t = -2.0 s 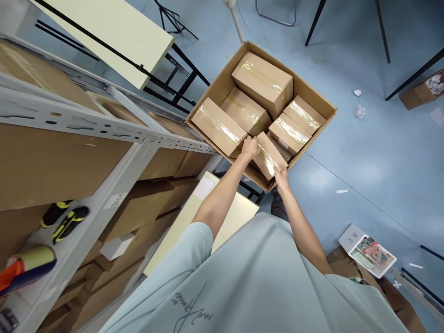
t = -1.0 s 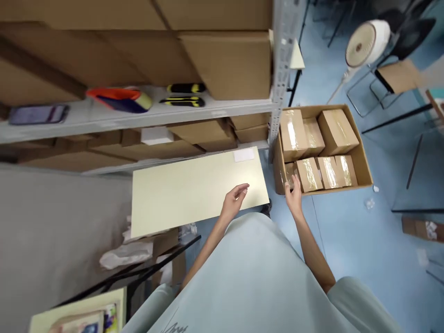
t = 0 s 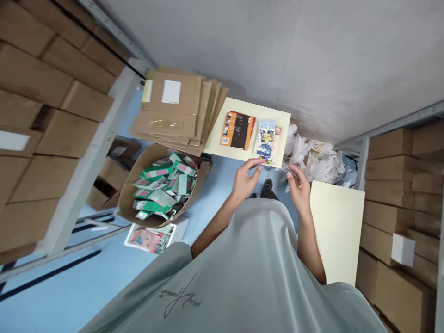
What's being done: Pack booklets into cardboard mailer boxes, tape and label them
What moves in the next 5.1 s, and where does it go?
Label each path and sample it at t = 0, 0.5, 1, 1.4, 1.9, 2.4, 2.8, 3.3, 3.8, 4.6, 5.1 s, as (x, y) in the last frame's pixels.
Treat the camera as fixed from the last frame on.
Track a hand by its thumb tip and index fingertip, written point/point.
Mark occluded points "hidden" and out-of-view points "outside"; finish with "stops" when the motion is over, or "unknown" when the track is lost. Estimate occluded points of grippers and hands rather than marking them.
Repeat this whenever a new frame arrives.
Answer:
blue illustrated booklet with pink back: (266, 135) (266, 135) (264, 133) (258, 140) (296, 166) (335, 238) (345, 251) (358, 251) (373, 265) (377, 284) (384, 291)
left hand: (260, 167)/(265, 162) (253, 148)/(253, 145) (267, 136)/(263, 135) (259, 140)/(255, 143) (295, 161)/(289, 164) (336, 230)/(325, 223) (341, 243)/(336, 236) (355, 236)/(358, 241) (370, 252)/(363, 247) (377, 273)/(360, 259) (390, 292)/(379, 281)
right hand: (288, 173)/(286, 165) (271, 142)/(269, 140) (263, 146)/(263, 142) (260, 151)/(260, 152) (296, 176)/(294, 175) (330, 248)/(326, 242) (340, 260)/(334, 254) (351, 262)/(351, 258) (369, 279)/(361, 271) (373, 293)/(358, 281) (374, 296)/(359, 280)

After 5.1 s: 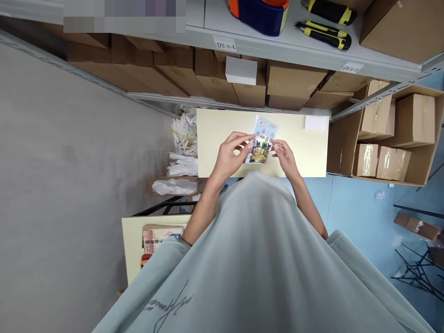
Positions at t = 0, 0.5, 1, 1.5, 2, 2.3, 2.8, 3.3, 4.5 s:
blue illustrated booklet with pink back: (262, 142) (271, 144) (225, 141) (201, 139) (211, 126) stops
translucent white wrapping sheet: hidden hidden hidden hidden hidden hidden (148, 172) (160, 173) (170, 158)
left hand: (255, 144)/(257, 138) (276, 163)/(284, 162) (221, 142)/(221, 143) (204, 141)/(206, 140) (214, 135)/(212, 130) (199, 156)/(198, 152) (171, 184)/(174, 185) (169, 191)/(173, 190) (191, 166)/(184, 164)
right hand: (274, 144)/(270, 144) (264, 147)/(256, 149) (228, 160)/(230, 146) (208, 154)/(205, 144) (214, 139)/(221, 134) (200, 157)/(202, 151) (173, 181)/(174, 179) (174, 187)/(177, 184) (182, 164)/(187, 157)

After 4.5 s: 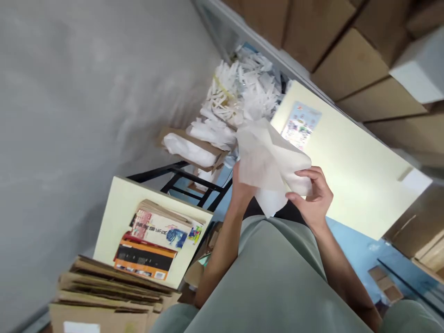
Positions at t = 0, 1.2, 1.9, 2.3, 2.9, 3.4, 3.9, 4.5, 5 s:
blue illustrated booklet with pink back: (300, 126) (300, 126) (300, 126) (300, 126) (300, 126) (295, 127) (326, 166) (317, 168) (323, 170)
translucent white wrapping sheet: (272, 166) (389, 195) (336, 179) (340, 179) (336, 178) (343, 182) stops
left hand: (261, 167)/(253, 160) (375, 205)/(362, 192) (310, 157)/(304, 152) (348, 179)/(338, 161) (324, 164)/(318, 150) (290, 130)/(280, 133) (319, 172)/(310, 171) (299, 167)/(294, 164) (311, 176)/(310, 171)
right hand: (286, 185)/(293, 175) (386, 206)/(371, 199) (335, 186)/(347, 174) (334, 183)/(343, 171) (340, 174)/(349, 164) (288, 148)/(291, 138) (328, 178)/(325, 176) (320, 182)/(319, 175) (318, 182)/(316, 175)

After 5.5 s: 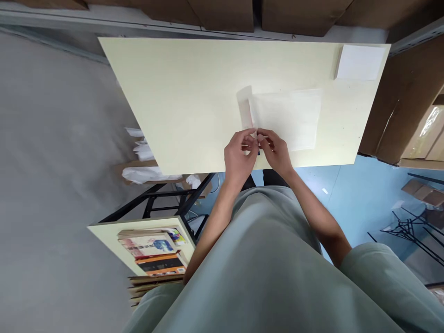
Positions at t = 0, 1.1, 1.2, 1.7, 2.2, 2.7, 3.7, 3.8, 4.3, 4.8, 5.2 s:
blue illustrated booklet with pink back: (250, 118) (262, 125) (261, 125) (259, 123) (262, 123) (286, 114) (310, 114) (314, 115) (231, 123) (163, 95) (109, 97)
translucent white wrapping sheet: (281, 119) (281, 119) (281, 119) (280, 117) (280, 117) (295, 112) (310, 110) (314, 111) (233, 123) (165, 95) (112, 96)
left hand: (257, 140)/(257, 131) (254, 131)/(248, 124) (255, 132)/(250, 124) (251, 131)/(245, 123) (250, 122)/(247, 123) (294, 127)/(288, 125) (295, 111)/(303, 121) (299, 116)/(304, 121) (219, 124)/(218, 122) (154, 111)/(153, 97) (116, 134)/(116, 124)

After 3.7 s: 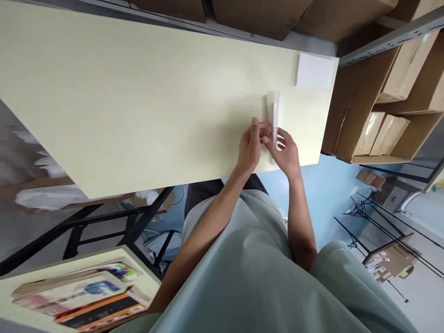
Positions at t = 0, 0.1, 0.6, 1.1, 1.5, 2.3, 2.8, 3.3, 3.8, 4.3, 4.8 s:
blue illustrated booklet with pink back: (275, 121) (279, 122) (193, 129) (97, 94) (4, 90) (6, 77) stops
translucent white wrapping sheet: (275, 117) (279, 118) (193, 129) (97, 94) (4, 90) (6, 77) stops
cardboard mailer box with white label: hidden hidden hidden hidden hidden outside outside outside outside outside (78, 299)
left hand: (258, 118)/(269, 127) (263, 123)/(270, 127) (168, 132)/(169, 129) (57, 116)/(52, 95) outside outside outside outside outside outside outside
right hand: (269, 134)/(270, 128) (272, 133)/(272, 133) (186, 138)/(202, 141) (107, 117)/(115, 94) (25, 157)/(56, 121) outside outside outside outside outside (203, 274)/(216, 215)

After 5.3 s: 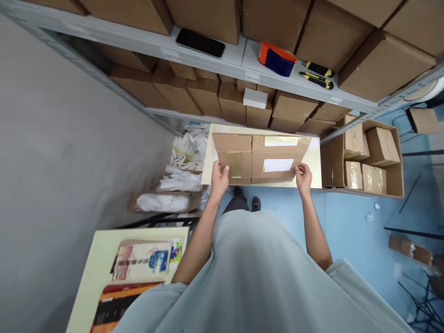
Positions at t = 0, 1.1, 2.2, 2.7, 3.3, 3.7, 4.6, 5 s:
cardboard mailer box with white label: (261, 158) (269, 152) (269, 147) stops
left hand: (232, 166)/(225, 161) (248, 154)/(244, 150) (233, 129)/(237, 128) (200, 58)/(199, 48) (237, 131)/(229, 121) (247, 152)/(248, 142) (252, 150)/(243, 139) (252, 144)/(250, 144)
right hand: (296, 167)/(297, 165) (293, 144)/(294, 147) (286, 134)/(291, 135) (286, 133)/(292, 140) (288, 146)/(293, 146) (288, 149)/(288, 146) (285, 149)/(286, 145) (283, 148)/(284, 146)

